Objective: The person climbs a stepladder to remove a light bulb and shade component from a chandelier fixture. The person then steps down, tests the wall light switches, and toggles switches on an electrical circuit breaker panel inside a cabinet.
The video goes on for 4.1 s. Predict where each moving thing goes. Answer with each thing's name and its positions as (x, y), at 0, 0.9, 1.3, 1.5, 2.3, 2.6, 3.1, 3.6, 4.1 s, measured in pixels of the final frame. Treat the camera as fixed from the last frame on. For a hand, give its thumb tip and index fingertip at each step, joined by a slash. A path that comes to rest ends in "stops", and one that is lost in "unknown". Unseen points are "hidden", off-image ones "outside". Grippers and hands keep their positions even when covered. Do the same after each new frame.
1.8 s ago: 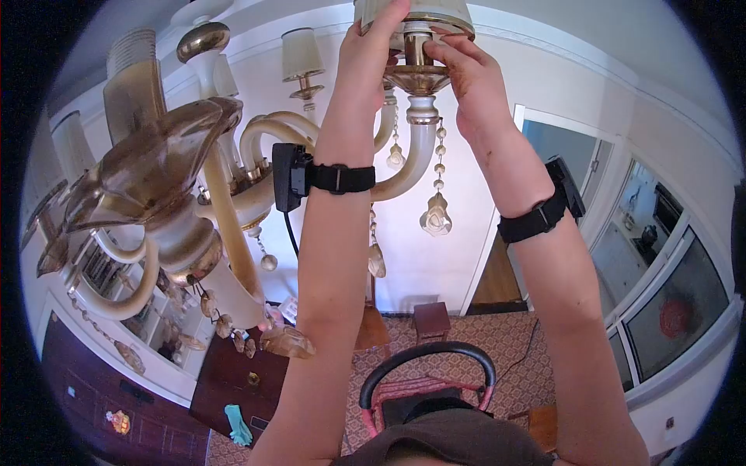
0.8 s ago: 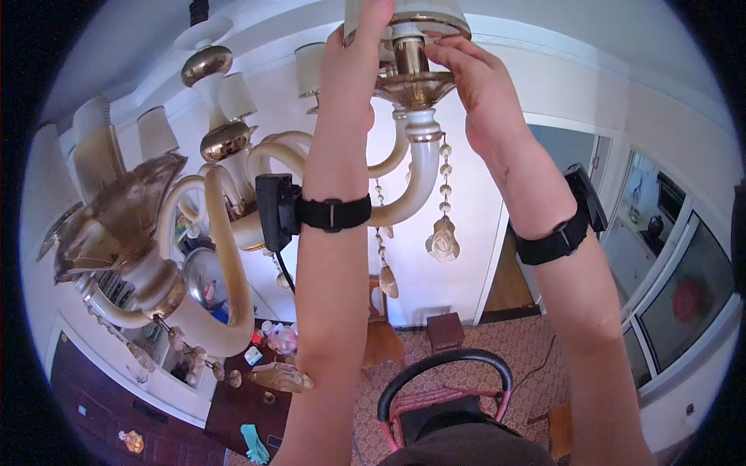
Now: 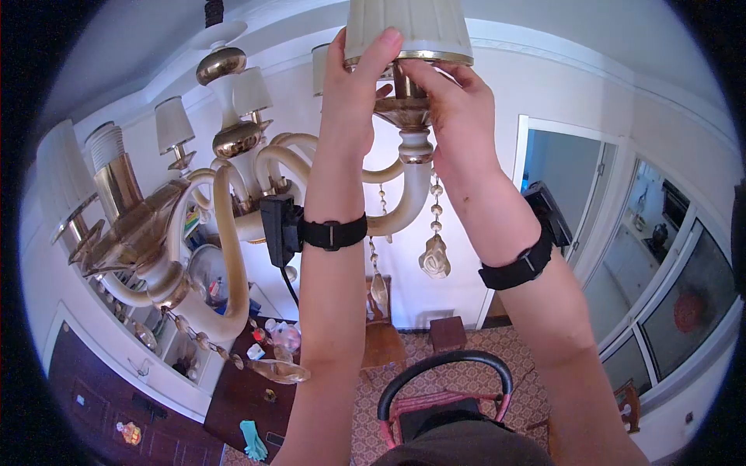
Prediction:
left hand: (395, 35)/(354, 31) (401, 31)/(362, 36) (399, 33)/(356, 38) (399, 28)/(360, 32) (401, 29)/(359, 34) (404, 32)/(362, 36) (398, 30)/(376, 28) stops
right hand: (411, 60)/(417, 56) (437, 94)/(432, 66) (434, 99)/(444, 64) (405, 112)/(414, 68) (431, 118)/(452, 67) (429, 114)/(449, 63) (417, 125)/(433, 61) (409, 117)/(423, 55) (418, 115)/(438, 59)

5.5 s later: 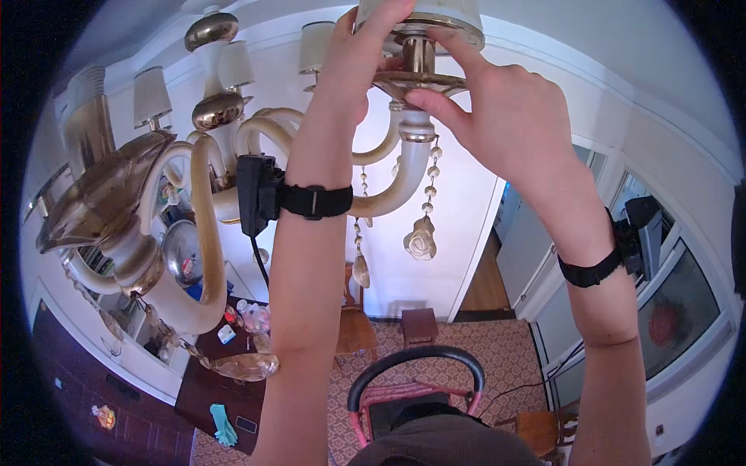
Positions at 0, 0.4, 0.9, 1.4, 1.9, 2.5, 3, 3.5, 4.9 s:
cream pleated lampshade with gold rim: (423, 14) (417, 9) (417, 4) (419, 3) (414, 1) (409, 0) (413, 6) stops
right hand: (411, 95)/(438, 34) (405, 92)/(435, 27) (413, 93)/(433, 25) (421, 100)/(445, 39) (415, 93)/(441, 31) (409, 92)/(436, 34) (410, 82)/(436, 26) (408, 87)/(429, 28) (396, 82)/(438, 21)

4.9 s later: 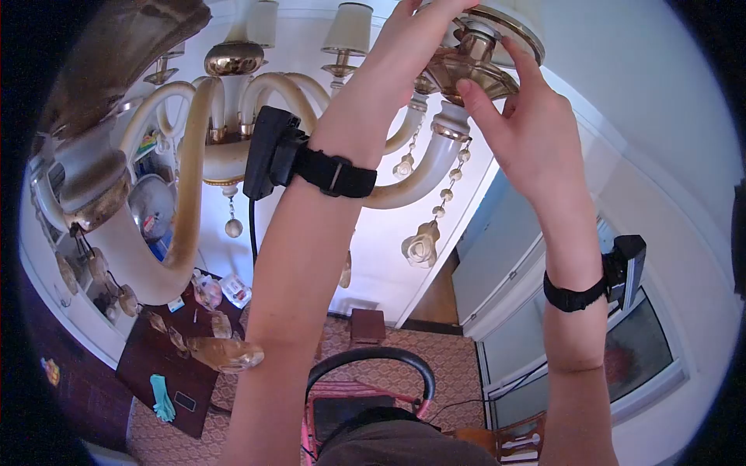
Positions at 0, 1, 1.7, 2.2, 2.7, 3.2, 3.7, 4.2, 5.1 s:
small clear bulb cover: hidden hidden hidden hidden hidden hidden (595, 62) (559, 121) (518, 103)
cream pleated lampshade with gold rim: (495, 17) (495, 3) outside outside outside outside outside outside (492, 1)
left hand: outside/(461, 7) outside outside/(462, 0) outside outside/(476, 8) outside/(501, 24) outside outside/(445, 5) outside/(435, 7)
right hand: (462, 83)/(509, 42) outside outside outside outside outside (593, 18)/(571, 20) (548, 98)/(521, 36) (517, 107)/(508, 46)

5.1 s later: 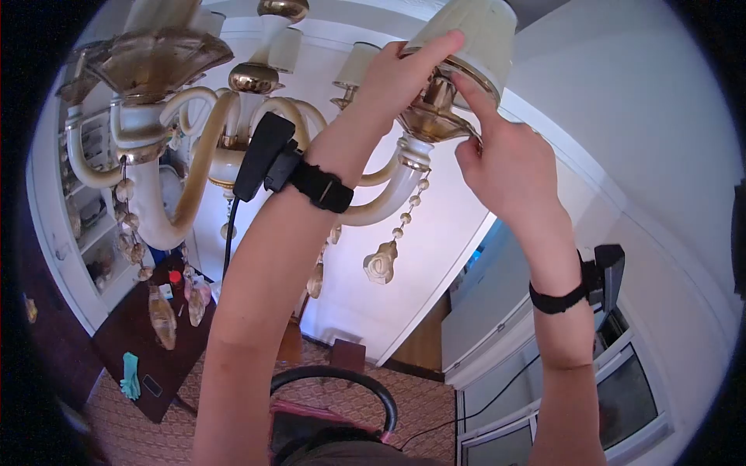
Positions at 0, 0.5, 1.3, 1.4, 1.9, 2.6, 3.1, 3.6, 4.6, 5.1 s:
small clear bulb cover: (477, 137) (472, 142) (473, 140) (479, 138) (503, 160) (512, 225) (450, 295) (369, 351) (178, 406) (177, 419)
cream pleated lampshade with gold rim: (469, 47) (465, 50) (462, 50) (465, 52) (460, 56) (464, 56) (451, 36) stops
left hand: (457, 39)/(421, 53) (449, 32)/(427, 54) (458, 49)/(407, 53) (467, 55)/(414, 56) (460, 58)/(416, 62) (454, 42)/(401, 48) (399, 260)/(383, 200) (373, 357)/(376, 326) (189, 410)/(159, 389) (185, 410)/(164, 393)
right hand: (474, 141)/(472, 87) (470, 140)/(468, 82) (467, 139)/(457, 80) (474, 139)/(460, 77) (483, 160)/(469, 126) (528, 179)/(497, 182) (469, 247)/(441, 254) (388, 303)/(350, 313) (322, 332)/(313, 336) (335, 334)/(322, 333)

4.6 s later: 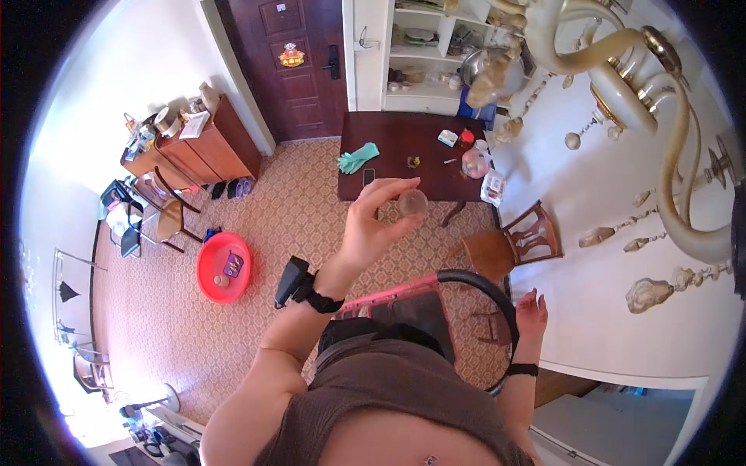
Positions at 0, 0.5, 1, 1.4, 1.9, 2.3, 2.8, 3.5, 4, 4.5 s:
small clear bulb cover: (413, 204) (391, 210) (426, 244) (460, 264) hidden hidden hidden hidden hidden hidden
left hand: (417, 216)/(414, 178) (407, 213)/(407, 186) (437, 241)/(439, 228) (470, 268)/(475, 258) (483, 275)/(485, 265) (476, 276)/(480, 268) (479, 281)/(482, 271) (481, 284)/(487, 272) (481, 286)/(485, 275) (494, 294)/(499, 282)
right hand: (543, 292)/(535, 286) (547, 305)/(542, 293) (548, 299)/(541, 287) (547, 301)/(539, 288) (549, 300)/(540, 286) (547, 301)/(537, 286) (545, 302)/(536, 288) (547, 303)/(539, 289) (544, 303)/(536, 290) (548, 314)/(542, 292)

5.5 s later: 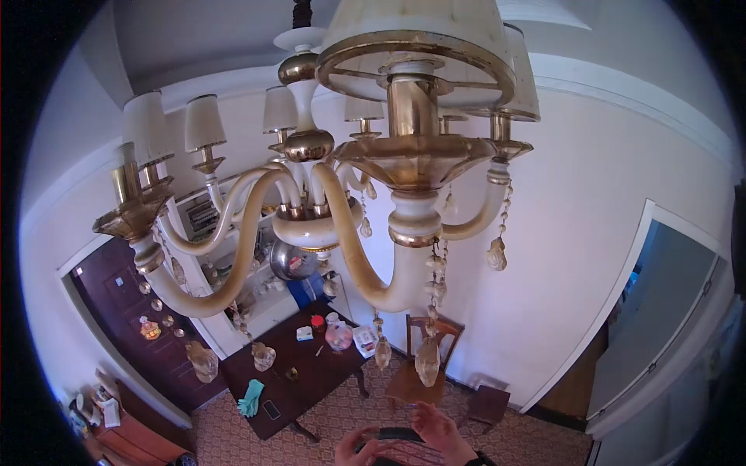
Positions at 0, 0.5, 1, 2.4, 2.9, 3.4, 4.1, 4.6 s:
small clear bulb cover: (359, 445) (352, 443) (359, 435) (355, 436) (347, 437) (344, 437) (343, 437) (338, 440)
left hand: (372, 439)/(371, 430) (367, 438)/(366, 424) (372, 436)/(373, 422) (364, 435)/(365, 423) (358, 435)/(359, 422) (354, 436)/(355, 423) stops
right hand: (435, 403)/(419, 402) (519, 377)/(519, 335) (493, 147)/(453, 58) (469, 155)/(438, 54) (469, 174)/(396, 56) (481, 170)/(410, 51) (516, 170)/(465, 60) (524, 170)/(487, 69)

